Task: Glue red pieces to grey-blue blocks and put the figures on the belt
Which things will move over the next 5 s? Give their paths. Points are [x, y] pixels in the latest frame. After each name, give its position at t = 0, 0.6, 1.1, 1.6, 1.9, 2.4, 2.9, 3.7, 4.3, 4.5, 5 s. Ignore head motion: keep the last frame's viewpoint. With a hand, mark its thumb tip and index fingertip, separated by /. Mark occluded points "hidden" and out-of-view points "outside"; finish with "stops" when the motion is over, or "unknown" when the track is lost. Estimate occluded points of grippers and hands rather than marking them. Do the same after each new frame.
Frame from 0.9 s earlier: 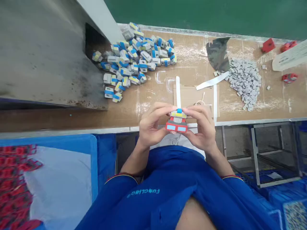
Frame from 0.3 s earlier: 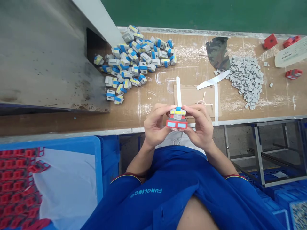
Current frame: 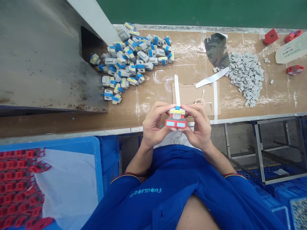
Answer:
red toy figure with grey, blue and yellow head: [177, 118] [175, 118] [173, 119] [173, 120] [175, 117] [175, 119] [175, 122] [185, 127] [190, 126] [189, 126] [182, 124]
left hand: [178, 133]/[175, 106] [176, 129]/[172, 107] [173, 130]/[170, 109] [175, 133]/[172, 111] [176, 133]/[173, 106] [174, 132]/[171, 108] [174, 134]/[170, 110] [185, 142]/[180, 114] [193, 142]/[190, 115] [192, 140]/[190, 115] [182, 138]/[181, 112]
right hand: [179, 130]/[180, 106] [178, 130]/[177, 106] [173, 126]/[173, 108] [176, 127]/[176, 112] [177, 124]/[177, 107] [177, 129]/[177, 109] [175, 134]/[179, 107] [188, 139]/[193, 115] [193, 136]/[194, 114] [192, 135]/[192, 114] [183, 134]/[184, 113]

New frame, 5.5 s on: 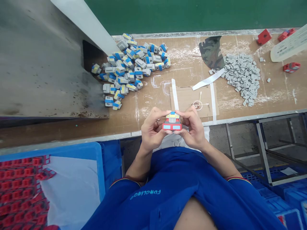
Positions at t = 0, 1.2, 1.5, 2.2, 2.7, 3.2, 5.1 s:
left hand: [174, 135]/[171, 113] [175, 127]/[173, 109] [175, 128]/[172, 110] [167, 130]/[168, 111] [159, 125]/[167, 111] [163, 118]/[172, 114] unknown
right hand: [174, 133]/[173, 113] [173, 126]/[174, 109] [173, 127]/[173, 111] [166, 130]/[170, 111] [165, 133]/[174, 110] [165, 128]/[174, 105] [161, 136]/[164, 112]

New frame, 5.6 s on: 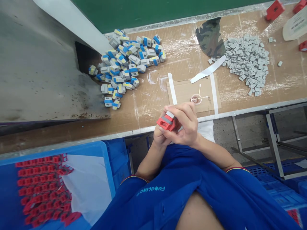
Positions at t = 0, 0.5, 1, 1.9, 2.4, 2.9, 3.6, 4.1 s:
red toy figure with grey, blue and yellow head: [167, 121] [168, 120] [170, 121] [168, 122] [170, 124] [173, 125] [172, 127] [168, 129]
left hand: [164, 123]/[173, 112] [168, 122]/[171, 110] [166, 125]/[173, 111] [163, 125]/[170, 112] [167, 130]/[169, 115] [170, 134]/[169, 118] [171, 134]/[171, 118] [168, 135]/[166, 120]
right hand: [160, 130]/[162, 107] [161, 126]/[164, 108] [164, 130]/[165, 109] [159, 135]/[162, 109] [162, 134]/[164, 112] [170, 136]/[169, 116] [171, 139]/[171, 116] [164, 143]/[165, 117]

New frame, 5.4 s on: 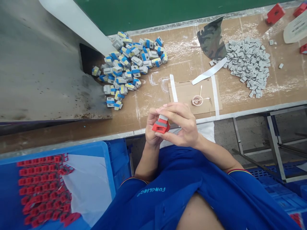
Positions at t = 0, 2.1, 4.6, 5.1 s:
red toy figure with grey, blue and yellow head: [162, 124] hidden outside outside
red toy body piece: hidden hidden outside [173, 104]
right hand: [156, 135]/[153, 113] [222, 94]/[216, 98] [222, 95]/[222, 103] [223, 95]/[222, 104]

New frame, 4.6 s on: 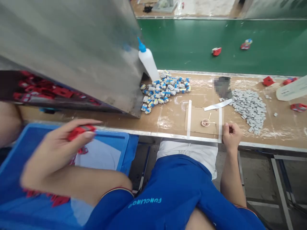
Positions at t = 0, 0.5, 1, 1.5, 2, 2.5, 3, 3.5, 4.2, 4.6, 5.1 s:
red toy body piece: [81, 132] [188, 120] [187, 121] [192, 123] [192, 125] [193, 124] [193, 124] [193, 124] [193, 123] [193, 124] [191, 126]
cotton swab: [211, 123] [211, 123] [211, 123] [208, 121] [208, 120] [212, 122] [203, 122] [200, 122] [201, 123] [210, 121] [210, 123]
left hand: [102, 128]/[101, 123] [191, 127]/[192, 115] [194, 125]/[192, 117] [198, 128]/[193, 118] [196, 129]/[194, 121] [196, 127]/[194, 120] stops
right hand: [225, 123]/[225, 130] [226, 123]/[225, 130] [226, 126]/[225, 127] [206, 122]/[203, 122] [206, 118]/[207, 121] [218, 118]/[219, 123] [203, 122]/[205, 124] [200, 122]/[201, 124] [199, 123]/[201, 126] [211, 120]/[211, 122] [228, 118]/[227, 116]

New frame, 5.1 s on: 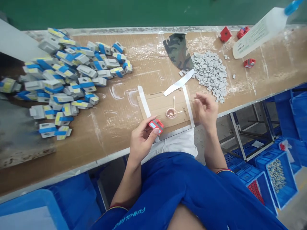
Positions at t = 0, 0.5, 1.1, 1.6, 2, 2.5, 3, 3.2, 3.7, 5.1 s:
red toy body piece: [155, 127] [156, 127] [156, 128] [157, 126] [149, 126] [140, 129] [135, 132] stops
small grey plastic tab: hidden [210, 88] [197, 105] [187, 118] [160, 117] [153, 123] [151, 124] hidden hidden [138, 135]
left hand: [160, 128]/[158, 117] [159, 131]/[157, 119] [160, 132]/[158, 120] [162, 132]/[157, 118] [152, 130]/[147, 118] [144, 133]/[139, 121] [139, 135]/[135, 124] [138, 135]/[135, 123] [138, 136]/[131, 121] [143, 140]/[137, 126]
right hand: [196, 99]/[194, 95] [209, 88]/[207, 87] [196, 105]/[196, 105] [188, 116]/[188, 115] [168, 134]/[163, 130] [156, 135]/[151, 127] [149, 125]/[151, 123] [150, 125]/[148, 126] [148, 127]/[143, 127] [144, 132]/[143, 139]

